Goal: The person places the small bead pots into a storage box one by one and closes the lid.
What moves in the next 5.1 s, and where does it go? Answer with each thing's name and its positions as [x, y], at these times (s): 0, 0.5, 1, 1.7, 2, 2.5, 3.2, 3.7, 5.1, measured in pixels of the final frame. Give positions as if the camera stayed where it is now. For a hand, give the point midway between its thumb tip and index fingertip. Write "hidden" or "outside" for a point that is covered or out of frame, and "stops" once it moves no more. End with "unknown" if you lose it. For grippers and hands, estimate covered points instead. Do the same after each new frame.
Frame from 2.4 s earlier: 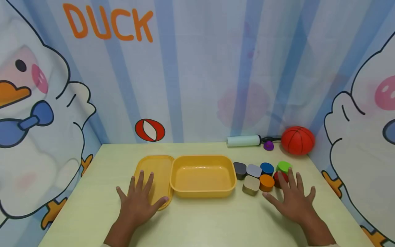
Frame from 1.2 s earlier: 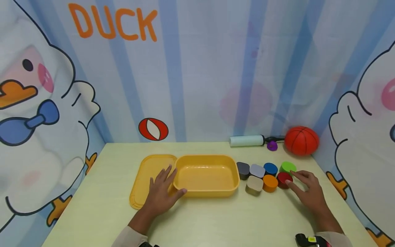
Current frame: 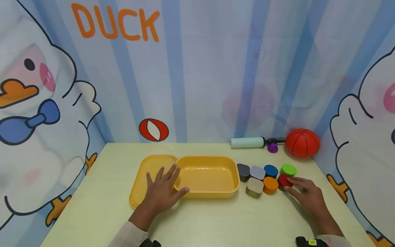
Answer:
red-lidded round bead pot: [285, 181] [286, 182] [288, 175] [259, 164] [249, 161] [231, 161] [212, 162] [202, 166] [187, 170]
right hand: [279, 178] [281, 178] [282, 173] [257, 162] [248, 159] [230, 159] [212, 161] [202, 164] [193, 168]

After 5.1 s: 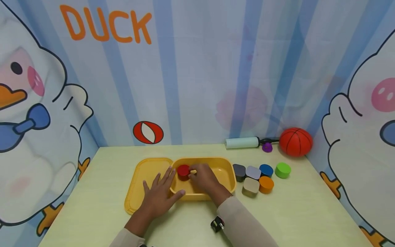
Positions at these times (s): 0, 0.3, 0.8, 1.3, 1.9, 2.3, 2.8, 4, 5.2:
right hand: [189, 169] [188, 170] [188, 170] [189, 169] [204, 169] [213, 167] [229, 164] [265, 161] [273, 165]

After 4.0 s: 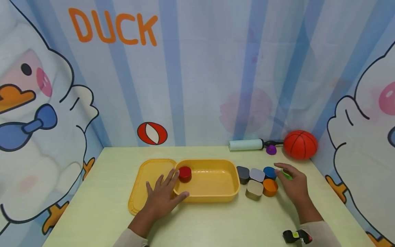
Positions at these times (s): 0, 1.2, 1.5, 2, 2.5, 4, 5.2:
green-lidded round bead pot: [286, 174] [287, 173] [287, 173] [286, 173] [287, 173] [283, 167] [246, 163]
right hand: [269, 163] [277, 168] [277, 168] [277, 168] [279, 168] [278, 162] [242, 162]

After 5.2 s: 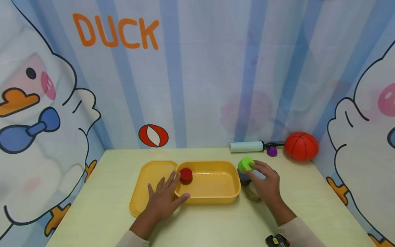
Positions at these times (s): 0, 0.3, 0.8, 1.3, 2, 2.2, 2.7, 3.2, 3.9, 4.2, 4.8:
green-lidded round bead pot: [246, 165] [239, 165] [226, 165] [213, 171] [201, 180] [199, 181] [194, 185] [191, 187] [184, 187] stops
right hand: [243, 164] [236, 163] [223, 163] [211, 169] [201, 176] [199, 177] [194, 181] [194, 183] [194, 181] [195, 178] [200, 174]

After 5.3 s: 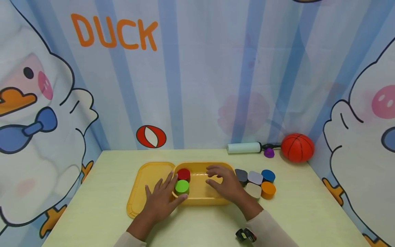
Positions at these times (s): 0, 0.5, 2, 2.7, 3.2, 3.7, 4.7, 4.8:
right hand: [204, 173] [220, 171] [258, 166] [265, 168] [265, 170] stops

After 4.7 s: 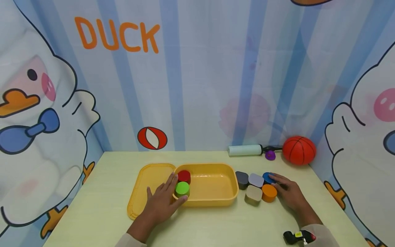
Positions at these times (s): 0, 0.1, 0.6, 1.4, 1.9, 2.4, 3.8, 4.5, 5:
blue-lidded round bead pot: [269, 178] [269, 178] [271, 178] [269, 168] [257, 167] [241, 166] [210, 170] [202, 175] [201, 178]
right hand: [264, 174] [265, 174] [267, 172] [266, 165] [255, 164] [240, 165] [210, 168] [202, 172] [200, 175]

